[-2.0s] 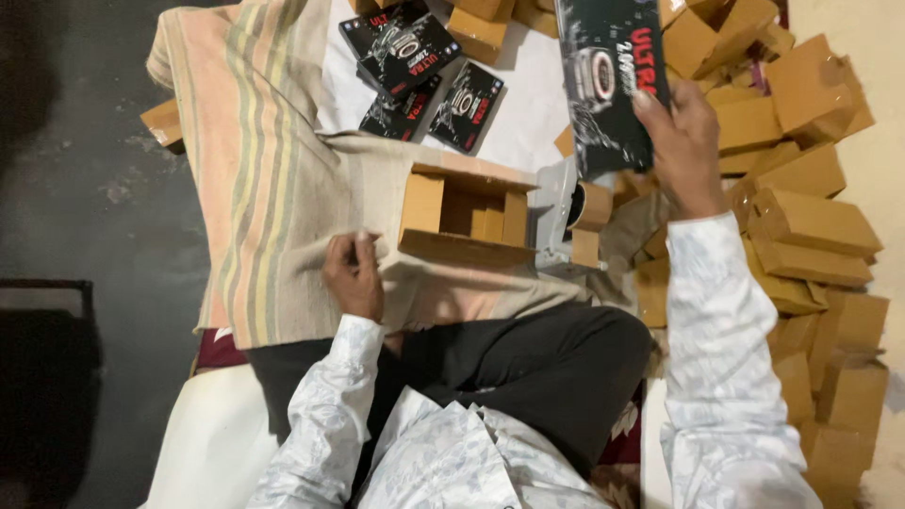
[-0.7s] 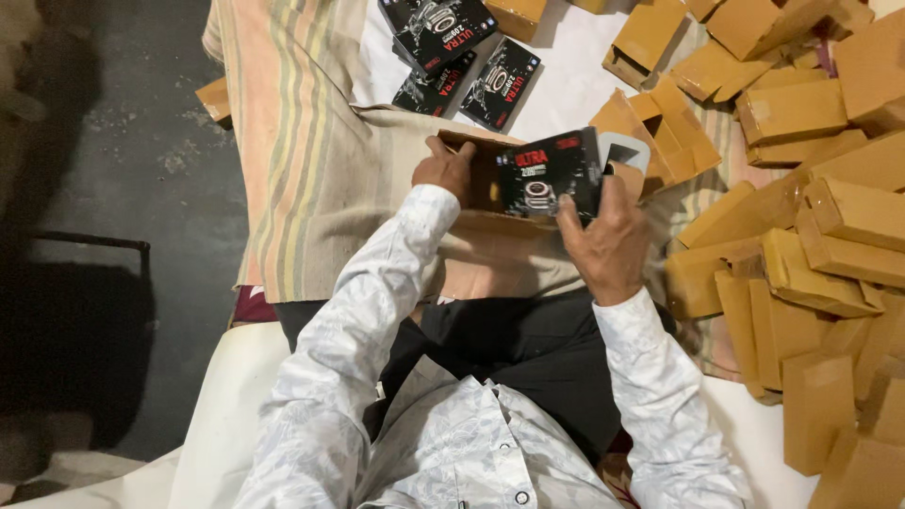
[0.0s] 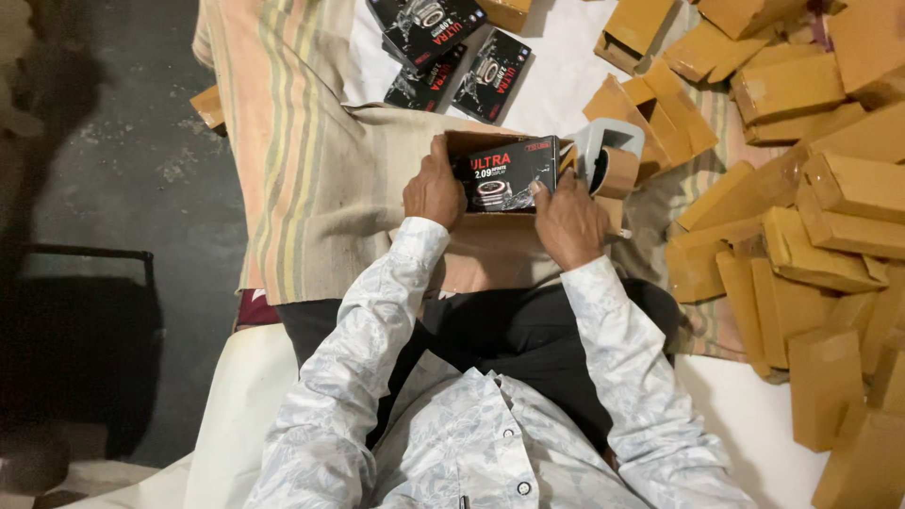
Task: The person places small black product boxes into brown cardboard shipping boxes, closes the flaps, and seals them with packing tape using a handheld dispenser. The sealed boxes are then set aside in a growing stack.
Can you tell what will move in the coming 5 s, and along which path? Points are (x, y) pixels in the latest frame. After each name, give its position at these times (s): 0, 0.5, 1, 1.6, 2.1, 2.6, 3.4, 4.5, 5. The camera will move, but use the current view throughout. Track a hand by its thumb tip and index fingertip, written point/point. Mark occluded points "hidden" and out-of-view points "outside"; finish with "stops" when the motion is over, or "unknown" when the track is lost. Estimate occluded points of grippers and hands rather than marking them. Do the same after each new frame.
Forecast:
left hand: (447, 180)/(438, 139) (453, 182)/(451, 162) (448, 180)/(445, 158) (481, 207)/(449, 159) (477, 212)/(454, 212) (487, 221)/(472, 170) (482, 193)/(481, 160) (513, 228)/(565, 192) (523, 214)/(570, 202)
right hand: (535, 184)/(559, 187) (541, 200)/(568, 197) (528, 203)/(552, 205) (541, 208)/(560, 191) (529, 162)/(544, 155) (523, 162)/(542, 129) (495, 173)/(533, 131) (603, 214)/(593, 222) (617, 222)/(619, 230)

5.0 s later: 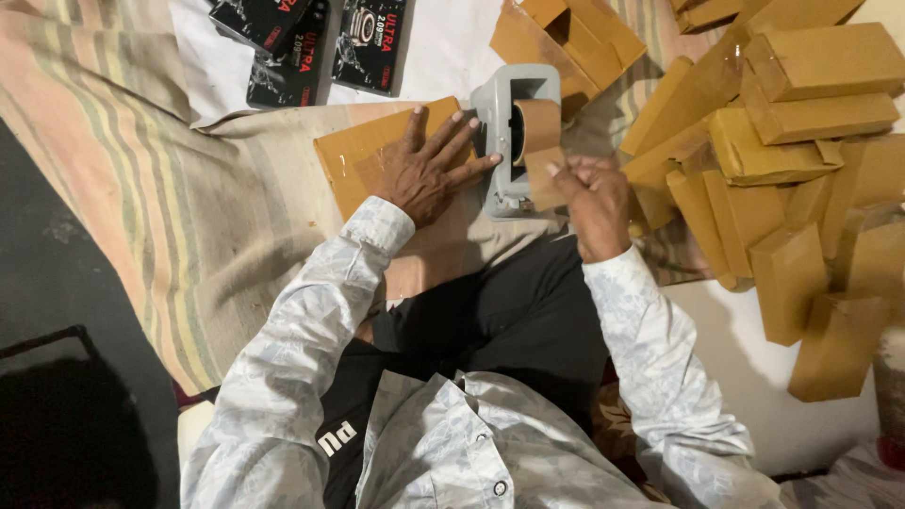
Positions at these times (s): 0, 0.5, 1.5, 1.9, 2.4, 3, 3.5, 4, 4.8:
brown cardboard shipping box: (393, 158) (393, 158) (383, 163) (399, 174) (394, 173) (396, 174) (402, 171) (391, 177) (399, 174)
strip of brown packing tape: (546, 181) (541, 226) (455, 221) (392, 168) (398, 172) (396, 176) (418, 164) (394, 176) (407, 172)
left hand: (451, 183)/(498, 159) (451, 184)/(500, 155) (433, 207)/(348, 136) (423, 219)/(332, 173) (419, 227)/(360, 169) (425, 226)/(348, 173) (421, 226)/(364, 169) (420, 229)/(335, 178) (412, 218)/(356, 172)
right hand: (556, 173)/(560, 180) (547, 219)/(538, 225) (471, 222)/(478, 233) (383, 163)/(411, 169) (389, 165)/(401, 163) (385, 172)/(417, 160) (432, 156)/(455, 138) (402, 175)/(437, 157) (399, 178)/(436, 153)

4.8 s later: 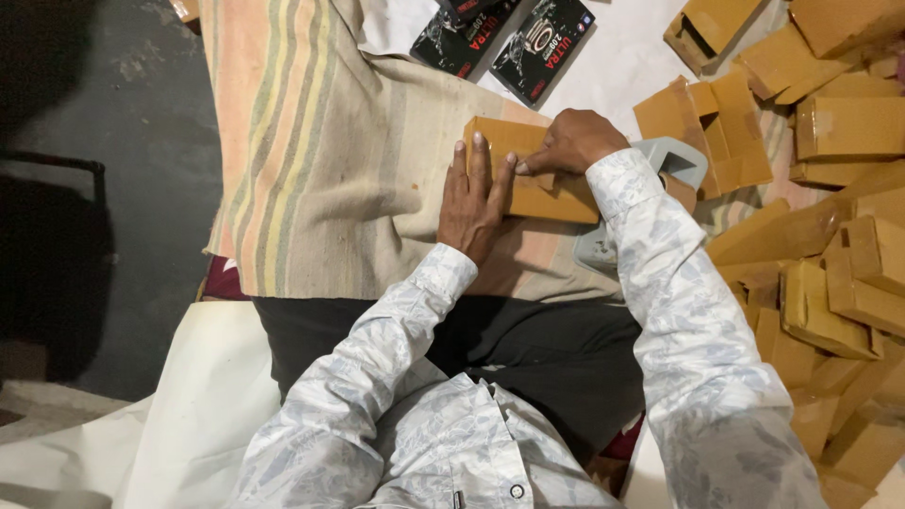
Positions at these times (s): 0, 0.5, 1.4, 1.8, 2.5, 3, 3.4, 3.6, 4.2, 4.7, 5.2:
brown cardboard shipping box: (530, 171) (538, 171) (542, 163) (550, 204) (562, 190) (551, 192) (560, 198) (553, 201) (539, 202) (526, 171) (528, 157)
left hand: (517, 213)/(510, 151) (512, 204)/(496, 146) (530, 201)/(502, 135) (536, 194)/(495, 205) (537, 174)/(533, 134) (518, 162)/(528, 119) (539, 179)/(543, 136) (578, 225)/(578, 172) (579, 155)/(555, 133) (494, 129)/(490, 103) (498, 119)/(489, 114)
right hand: (526, 174)/(564, 170) (531, 160)/(554, 125) (571, 118)/(608, 89) (524, 111)/(538, 70) (523, 244)/(557, 192) (516, 195)/(564, 146) (509, 289)/(552, 247) (512, 286)/(545, 260) (529, 270)/(550, 233) (555, 201)/(578, 169) (563, 134)/(582, 106)

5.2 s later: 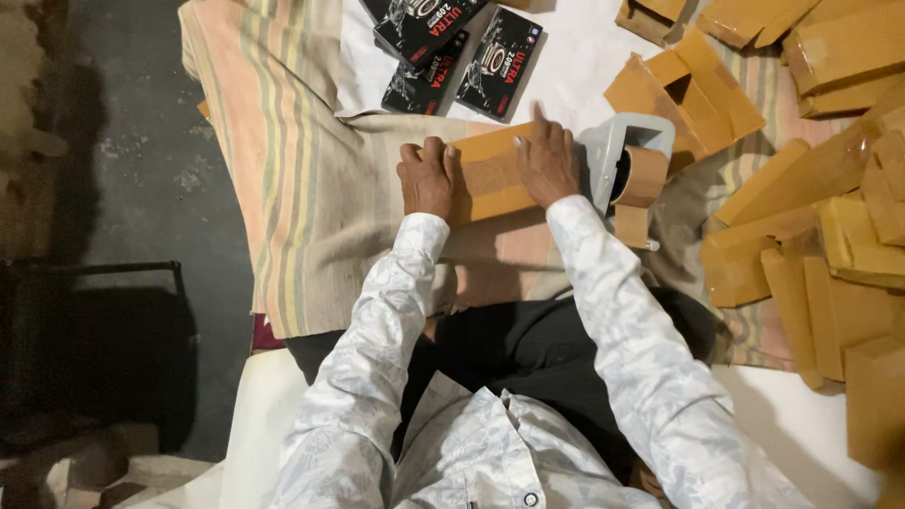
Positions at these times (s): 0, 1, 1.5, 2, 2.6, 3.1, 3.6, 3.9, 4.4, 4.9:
brown cardboard shipping box: (492, 175) (491, 187) (488, 174) (492, 178) (502, 187) (503, 187) (492, 196) (498, 192) stops
left hand: (450, 151)/(442, 148) (473, 152)/(462, 154) (468, 148)/(449, 153) (473, 149)/(448, 157) (475, 232)/(484, 191) (450, 153)/(451, 128) (437, 153)/(439, 136) (421, 157)/(425, 137) (466, 207)/(431, 171) (465, 211)/(432, 171)
right hand: (522, 144)/(532, 114) (494, 167)/(508, 145) (493, 175)/(527, 151) (476, 232)/(503, 157) (512, 202)/(529, 164) (456, 180)/(473, 133) (502, 145)/(518, 152) (452, 142)/(482, 110) (476, 137)/(510, 96) (462, 153)/(490, 107)

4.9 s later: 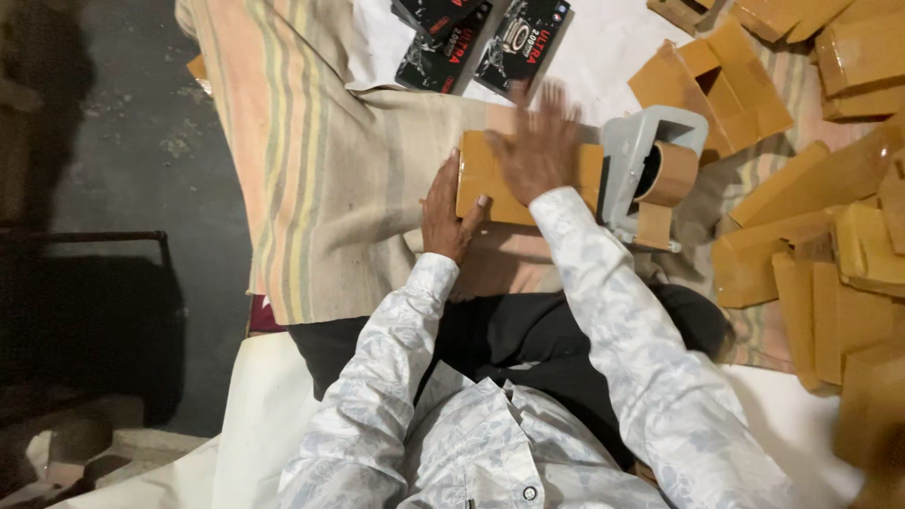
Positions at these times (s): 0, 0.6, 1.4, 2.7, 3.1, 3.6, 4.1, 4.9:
brown cardboard shipping box: (527, 180) (524, 177) (513, 181) (638, 38) outside hidden hidden hidden
brown cardboard shipping box: (710, 91) (710, 91) (710, 91) (710, 91) (710, 91) (710, 91) (706, 91) (538, 192)
left hand: (487, 198)/(455, 154) (477, 137)/(466, 112) (502, 160)/(492, 124) (492, 168)/(472, 140) (520, 183)/(496, 138) (523, 185)/(499, 139) (516, 185)/(494, 140) (366, 161)/(380, 159)
right hand: (487, 136)/(521, 88) (535, 165)/(571, 134) (520, 160)/(546, 146) (692, 125)/(670, 108) outside (634, 108)/(618, 104) (710, 142)/(722, 134) (559, 251)/(566, 238)

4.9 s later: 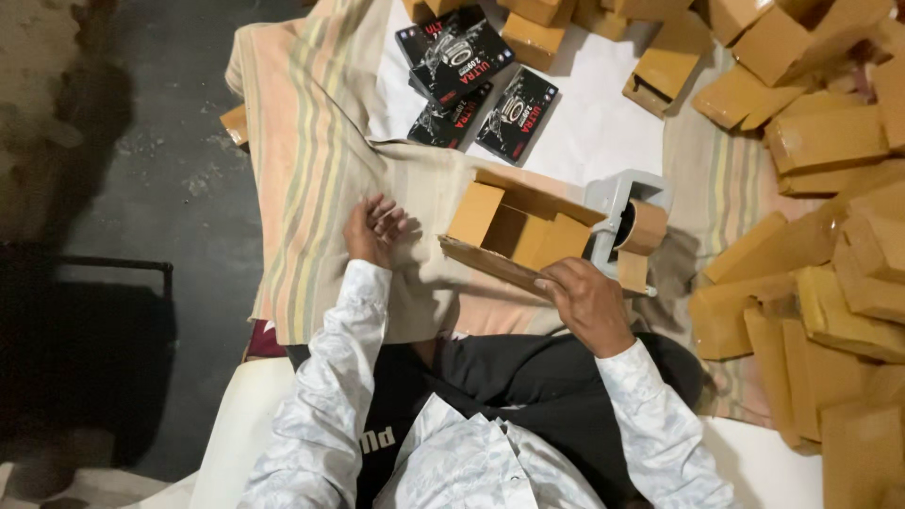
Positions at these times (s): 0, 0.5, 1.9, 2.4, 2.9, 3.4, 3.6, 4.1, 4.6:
brown cardboard shipping box: (520, 235) (489, 260) (518, 226) (506, 218) (484, 214) (470, 214) (458, 209) (465, 209) (480, 235)
black ULTRA product box: (518, 115) (503, 121) (657, 315) (583, 254) (538, 233) (512, 233) (482, 228) (500, 230) (500, 230)
left hand: (366, 202)/(378, 202) (491, 148)/(471, 117) (507, 225)/(496, 202) (489, 195)/(487, 177) (511, 259)/(546, 197) (504, 271)/(529, 208) (507, 273)/(516, 213) (467, 266)/(449, 237) (475, 254)/(482, 189)
right hand: (539, 282)/(545, 271) (528, 350)/(545, 369) (700, 344)/(704, 324) (593, 264)/(618, 257) (530, 224)/(547, 225) (523, 281)/(545, 246) (532, 274)/(541, 248) (494, 265)/(501, 242) (524, 257)/(544, 246)

